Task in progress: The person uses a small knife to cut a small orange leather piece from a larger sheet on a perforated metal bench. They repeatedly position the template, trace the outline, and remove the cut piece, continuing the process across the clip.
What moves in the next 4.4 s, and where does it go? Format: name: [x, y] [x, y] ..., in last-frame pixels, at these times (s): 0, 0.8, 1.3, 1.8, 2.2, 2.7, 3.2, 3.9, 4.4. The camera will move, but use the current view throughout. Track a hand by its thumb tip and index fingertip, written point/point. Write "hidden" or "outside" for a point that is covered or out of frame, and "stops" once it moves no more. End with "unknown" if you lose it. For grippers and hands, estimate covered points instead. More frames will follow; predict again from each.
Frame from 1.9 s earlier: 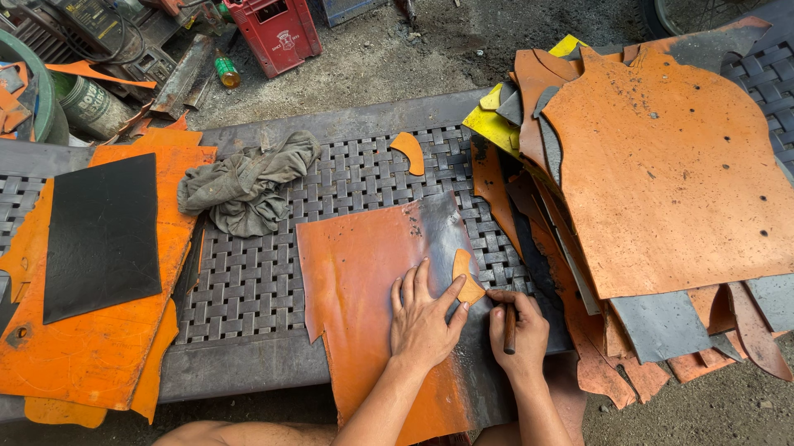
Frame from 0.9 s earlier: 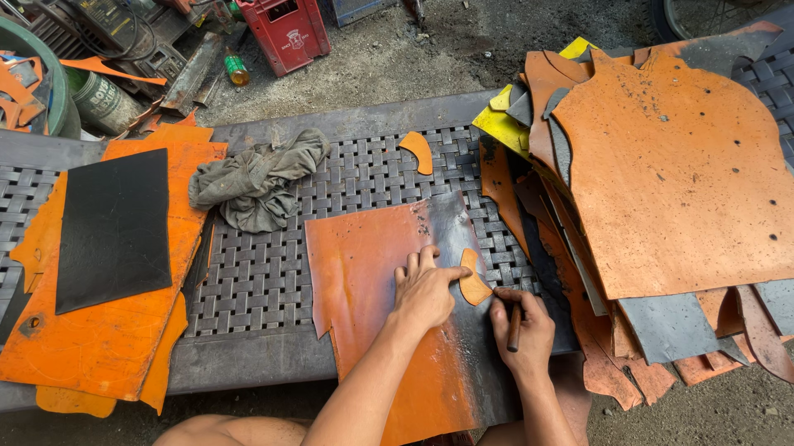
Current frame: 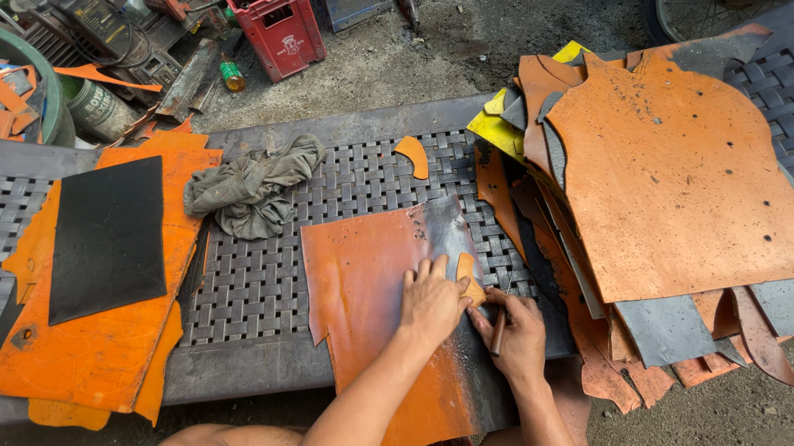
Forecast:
small curved orange template: [468, 280] [470, 274] [467, 274] [467, 275] [472, 280] [477, 284] [480, 295] [464, 283] [463, 289]
wooden-handled awl: [500, 327] [516, 298] [516, 290] [541, 276] [536, 306] [540, 298] [489, 354] [569, 325] [431, 250]
left hand: [467, 299]/[465, 283] [459, 295]/[457, 297] [456, 291]/[456, 293] [454, 295]/[457, 265] [457, 295]/[455, 293] [459, 288]/[460, 286] [476, 276]/[476, 279] [495, 289]/[495, 289] [501, 307]/[497, 306]
right hand: [473, 312]/[489, 296] [497, 270]/[487, 275] [493, 272]/[486, 282] [522, 268]/[515, 287] [515, 287]/[498, 303] [515, 275]/[505, 299] [473, 325]/[473, 331] [539, 273]/[526, 273] [428, 275]/[432, 270]

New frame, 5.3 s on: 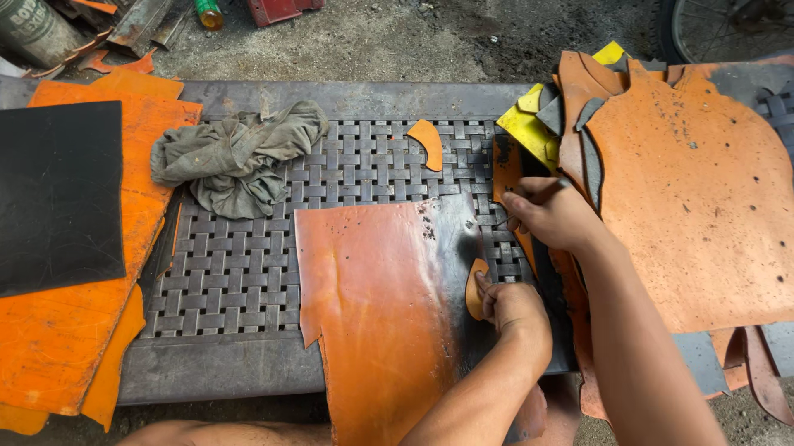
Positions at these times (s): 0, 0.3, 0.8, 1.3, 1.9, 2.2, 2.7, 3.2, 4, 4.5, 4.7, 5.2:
small curved orange template: [475, 290] [478, 288] [474, 286] [471, 285] [470, 284] [467, 283] [492, 306] [495, 301] [478, 275] [468, 288] stops
wooden-handled awl: [543, 195] [554, 270] [528, 277] [524, 278] [523, 278] [522, 279] [535, 366] [532, 348] [578, 371] [481, 232] [467, 232] [502, 203]
left hand: [497, 307]/[486, 288] [500, 332]/[493, 324] [493, 333]/[483, 319] [498, 326]/[486, 317] [496, 331]/[482, 323] [497, 329]/[486, 316] [483, 286]/[482, 291] [481, 290]/[479, 295] [504, 307]/[501, 313] [508, 319]/[494, 318] [505, 323]/[498, 322] [500, 310]/[485, 299]
right hand: [506, 200]/[516, 215] [516, 258]/[522, 251] [488, 272]/[503, 254] [484, 270]/[501, 254] [484, 270]/[501, 254] [487, 268]/[501, 254] [515, 335]/[527, 328] [498, 328]/[531, 326] [579, 326]/[559, 323] [451, 244]/[474, 254] [445, 250]/[462, 257] [477, 210]/[491, 224]

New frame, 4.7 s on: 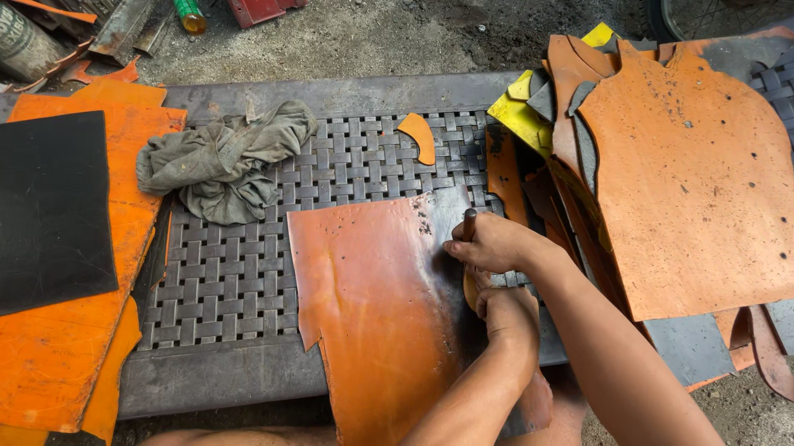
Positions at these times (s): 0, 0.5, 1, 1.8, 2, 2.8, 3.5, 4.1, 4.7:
small curved orange template: [470, 285] [469, 281] [472, 279] [472, 274] [472, 275] [475, 273] [446, 317] [346, 384] [265, 368]
wooden-handled awl: [469, 229] [503, 199] [523, 216] [539, 233] [552, 244] [531, 216] [597, 382] [557, 440] outside
glossy orange-brown and black leather sheet: [395, 316] [395, 316] [395, 316] [395, 316] [395, 316] [395, 316] [395, 316] [417, 329] [412, 327]
left hand: [509, 319]/[502, 318] [504, 306]/[488, 296] [501, 312]/[496, 314] [499, 309]/[497, 313] [498, 307]/[496, 310] [496, 315]/[495, 319] [441, 362]/[431, 329] [366, 402]/[332, 374] [262, 385]/[243, 359]
right hand: [448, 248]/[464, 254] [479, 207]/[493, 221] [495, 210]/[494, 227] [510, 223]/[505, 241] [523, 228]/[515, 246] [501, 211]/[499, 232] [583, 349]/[572, 338] [526, 421]/[546, 404] outside/[474, 440]

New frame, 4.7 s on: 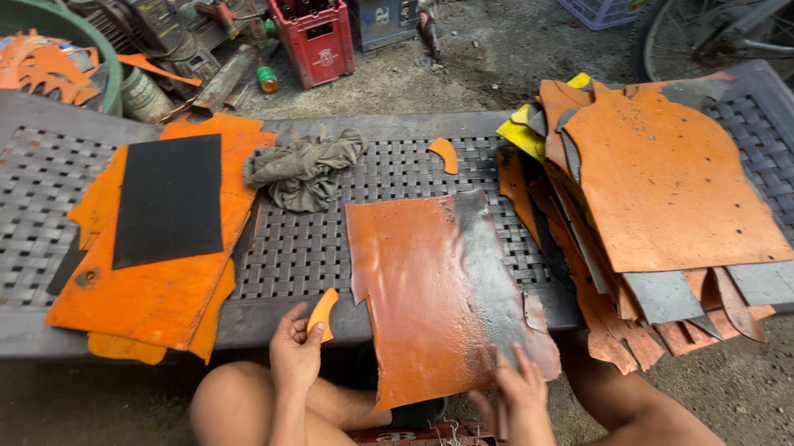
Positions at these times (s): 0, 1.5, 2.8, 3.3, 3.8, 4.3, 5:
small curved orange template: [323, 313] [390, 301] [384, 282] stops
wooden-handled awl: [501, 409] [432, 355] [410, 311] stops
glossy orange-brown and black leather sheet: [437, 297] [448, 265] stops
left hand: [320, 324]/[306, 306] [385, 286]/[389, 269] [380, 307]/[378, 276] [350, 298]/[379, 281] [349, 300]/[379, 281] [370, 307]/[378, 279] [369, 304]/[378, 279]
right hand: [476, 393]/[488, 371] [411, 344]/[417, 315] [382, 314]/[394, 286] stops

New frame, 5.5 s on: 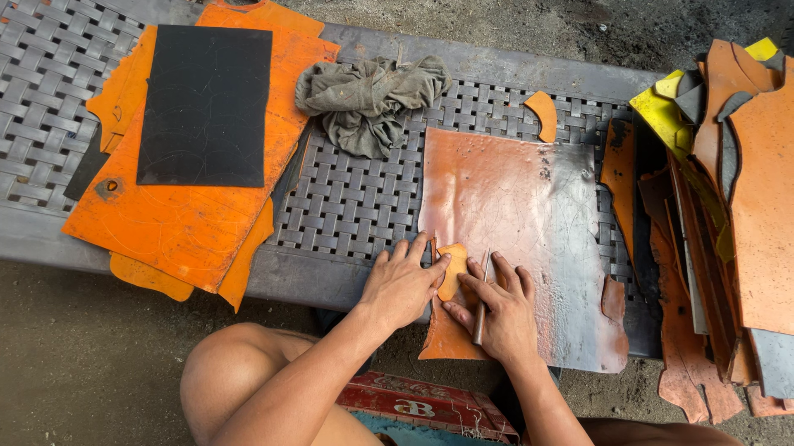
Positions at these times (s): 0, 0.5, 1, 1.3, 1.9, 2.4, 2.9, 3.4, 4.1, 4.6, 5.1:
small curved orange template: [452, 269] [455, 263] [452, 255] [454, 256] [455, 252] [457, 253] [446, 297] [446, 286] [447, 270] [437, 283] [436, 285]
wooden-handled awl: [480, 311] [479, 309] [546, 261] [514, 225] [515, 223] [500, 303] [469, 361] [434, 352] [548, 266] [440, 228] [413, 240]
left hand: [433, 288]/[447, 257] [430, 280]/[444, 251] [438, 293]/[430, 297] [444, 286]/[438, 288] [442, 284]/[438, 284] [446, 277]/[442, 281] [463, 266]/[457, 271] [464, 276]/[461, 278] [473, 294]/[466, 289] [470, 289]/[461, 284] [467, 285]/[457, 281]
right hand: [445, 308]/[463, 277] [446, 307]/[463, 276] [526, 231]/[499, 234] [491, 208]/[478, 229] [490, 207]/[478, 231] [484, 268]/[479, 277] [457, 338]/[453, 322] [425, 329]/[432, 317] [502, 239]/[490, 242] [414, 246]/[422, 257] [402, 249]/[410, 249]

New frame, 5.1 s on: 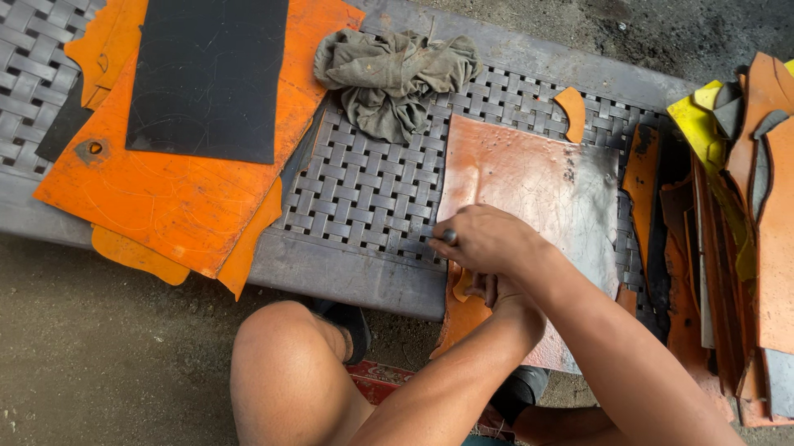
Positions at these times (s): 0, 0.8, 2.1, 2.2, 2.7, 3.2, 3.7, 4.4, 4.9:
small curved orange template: [462, 285] [471, 270] [506, 346] [486, 338] [520, 292] [518, 279] stops
wooden-handled awl: [449, 238] [503, 196] [653, 405] [647, 404] [535, 345] [536, 327] stops
left hand: [495, 288]/[484, 282] [488, 289]/[473, 284] [488, 319]/[508, 318] [487, 318]/[491, 320] [506, 300]/[511, 271] [513, 295]/[514, 263] [500, 286]/[512, 265] stops
right hand: [438, 247]/[444, 246] [475, 199]/[479, 221] [627, 372]/[616, 355] [617, 370]/[608, 356] [511, 337]/[528, 307] [509, 316]/[526, 287] stops

